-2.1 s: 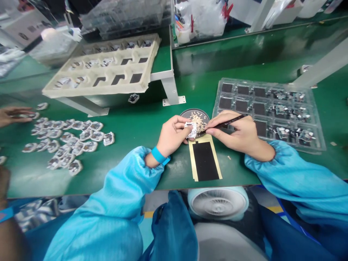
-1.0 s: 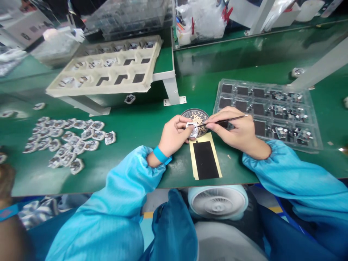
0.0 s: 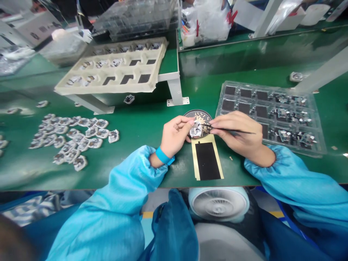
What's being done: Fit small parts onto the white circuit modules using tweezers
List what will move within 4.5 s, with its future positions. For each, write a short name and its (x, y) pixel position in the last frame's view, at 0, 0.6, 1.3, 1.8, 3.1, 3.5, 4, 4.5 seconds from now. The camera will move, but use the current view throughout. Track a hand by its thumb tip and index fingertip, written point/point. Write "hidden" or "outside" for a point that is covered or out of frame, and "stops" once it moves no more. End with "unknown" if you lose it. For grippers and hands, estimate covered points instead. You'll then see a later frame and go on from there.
black tweezers: (227, 130) (223, 132) (226, 129) (229, 126) (288, 108) (298, 99) (219, 116) (221, 123)
white circuit module: (196, 130) (195, 131) (196, 130) (196, 130) (200, 133) (199, 131) (196, 124) (199, 123)
small dark circuit board: hidden hidden hidden hidden hidden (282, 105) (200, 125) (201, 124)
left hand: (198, 120)/(195, 121) (198, 121)/(195, 122) (199, 121)/(196, 122) (199, 121)/(196, 122) (206, 132)/(201, 128) (204, 126)/(201, 126) (191, 117)/(197, 115) (203, 130)/(201, 114)
right hand: (212, 133)/(210, 129) (211, 135)/(207, 131) (212, 132)/(210, 129) (213, 131)/(213, 127) (278, 114)/(285, 108) (283, 106)/(287, 97) (205, 127)/(207, 126) (204, 125)/(209, 129)

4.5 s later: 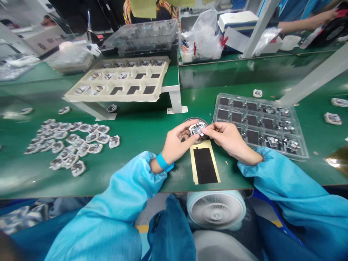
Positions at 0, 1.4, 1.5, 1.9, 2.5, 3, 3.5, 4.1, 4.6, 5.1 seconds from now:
black tweezers: (216, 130) (211, 127) (212, 127) (211, 125) (209, 127) (211, 127) (210, 134) (205, 123) (212, 131) (209, 132)
white circuit module: (197, 130) (205, 134) (204, 135) (193, 135) (196, 135) (200, 133) (198, 136) (178, 124) hidden hidden
small dark circuit board: (199, 130) (197, 134) (197, 135) (197, 130) (197, 131) (198, 131) (196, 135) (181, 121) hidden hidden
left hand: (201, 136)/(199, 122) (202, 137)/(199, 133) (202, 137)/(199, 134) (201, 134)/(199, 129) (201, 134)/(198, 129) (199, 135)/(199, 130) (197, 137)/(200, 131) (179, 124)/(182, 117) (148, 107)/(145, 102) (154, 115)/(155, 110)
right hand: (202, 131)/(206, 135) (197, 137)/(203, 132) (197, 138)/(203, 133) (198, 134)/(200, 129) (198, 134)/(199, 132) (201, 133)/(202, 132) (203, 137)/(201, 134) (200, 128)/(200, 127) (206, 133)/(205, 131) (204, 135)/(204, 132)

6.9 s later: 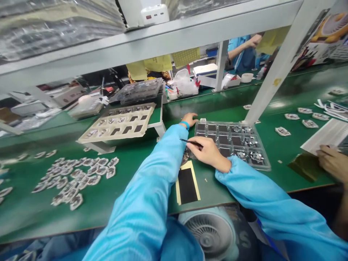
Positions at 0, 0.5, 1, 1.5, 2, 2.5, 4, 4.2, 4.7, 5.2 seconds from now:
black tweezers: (192, 143) (196, 145) (187, 140) (194, 145) (191, 154) (190, 155) (191, 159) (191, 159) (189, 156) (241, 147)
white circuit module: (203, 120) (201, 119) (198, 118) (190, 116) (158, 162) (161, 167) (164, 168) stops
left hand: (198, 120)/(198, 116) (200, 125)/(201, 119) (201, 124)/(198, 118) (195, 117)/(194, 115) (173, 156)/(176, 154) (177, 164)/(180, 161) (175, 170)/(184, 161) (175, 170)/(184, 161) (177, 167)/(183, 162) (181, 168)/(182, 163)
right hand: (189, 144)/(187, 142) (189, 143)/(192, 149) (184, 143)/(192, 154) (186, 153)/(189, 154) (183, 161)/(185, 159) (183, 162)/(184, 160) (185, 167)/(181, 164) (185, 166)/(182, 163) (184, 165)/(187, 162) (232, 149)/(240, 153)

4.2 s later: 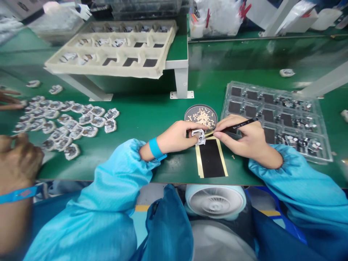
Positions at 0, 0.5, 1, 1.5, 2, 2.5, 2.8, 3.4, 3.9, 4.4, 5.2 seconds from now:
black tweezers: (231, 128) (229, 125) (307, 126) (327, 132) (229, 109) (229, 111) (231, 111) (231, 111) (229, 111) stops
white circuit module: (199, 136) (199, 137) (201, 135) (202, 132) (202, 117) stops
small dark circuit board: hidden hidden hidden (307, 134) (206, 120) stops
left hand: (196, 139)/(209, 129) (201, 136)/(210, 131) (211, 138)/(209, 132) (208, 123)/(207, 126) (202, 126)/(204, 108) (208, 128)/(207, 108) (208, 129)/(208, 108) (208, 130)/(208, 108) (208, 129)/(206, 107) stops
right hand: (216, 136)/(215, 132) (219, 135)/(220, 131) (289, 126)/(295, 133) (294, 137)/(308, 133) (212, 120)/(213, 123) (212, 117)/(215, 123) (213, 118)/(217, 122) (214, 117)/(215, 120) (212, 117)/(213, 123) stops

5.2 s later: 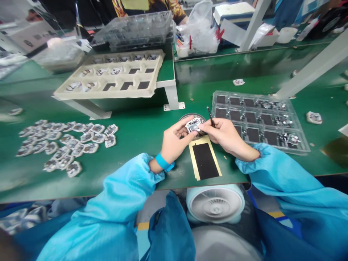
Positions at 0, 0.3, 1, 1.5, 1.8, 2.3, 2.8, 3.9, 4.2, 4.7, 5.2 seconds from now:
black tweezers: (211, 118) (211, 118) (212, 120) (211, 120) (212, 120) (210, 119) (210, 119) (210, 120) (209, 122) (210, 125) (242, 120)
left hand: (199, 133)/(193, 117) (198, 133)/(195, 119) (200, 135)/(195, 119) (197, 133)/(192, 118) (198, 133)/(192, 118) (197, 133)/(192, 119) (198, 133)/(192, 118) (201, 138)/(197, 122) (193, 129)/(197, 122) (196, 131)/(198, 122) (195, 129)/(188, 126)
right hand: (199, 126)/(202, 130) (200, 126)/(201, 130) (199, 128)/(204, 122) (199, 128)/(201, 130) (199, 127)/(201, 129) (199, 127)/(201, 130) (199, 128)/(201, 130) (200, 131)/(201, 125) (199, 132)/(199, 125) (198, 133)/(200, 128) (238, 119)/(221, 128)

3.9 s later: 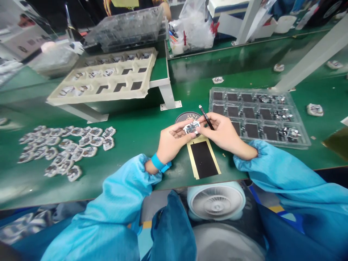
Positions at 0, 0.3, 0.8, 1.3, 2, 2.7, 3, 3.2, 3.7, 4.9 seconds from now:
black tweezers: (207, 118) (205, 120) (206, 123) (238, 117) (220, 127) (219, 124) (213, 125) (223, 113) (206, 125) (202, 127)
left hand: (197, 137)/(193, 120) (190, 128)/(193, 121) (192, 130)/(194, 121) (191, 129)/(184, 125) (189, 128)/(182, 126) (187, 128)/(182, 126) (188, 128)/(182, 125) (193, 130)/(186, 127) (195, 134)/(193, 126) (197, 133)/(194, 129)
right hand: (196, 129)/(198, 123) (196, 131)/(196, 124) (195, 132)/(197, 126) (233, 116)/(216, 126) (205, 131)/(205, 126) (205, 126)/(205, 125) (208, 123)/(207, 128) (213, 117)/(210, 128) (196, 133)/(196, 131) (194, 133)/(198, 132)

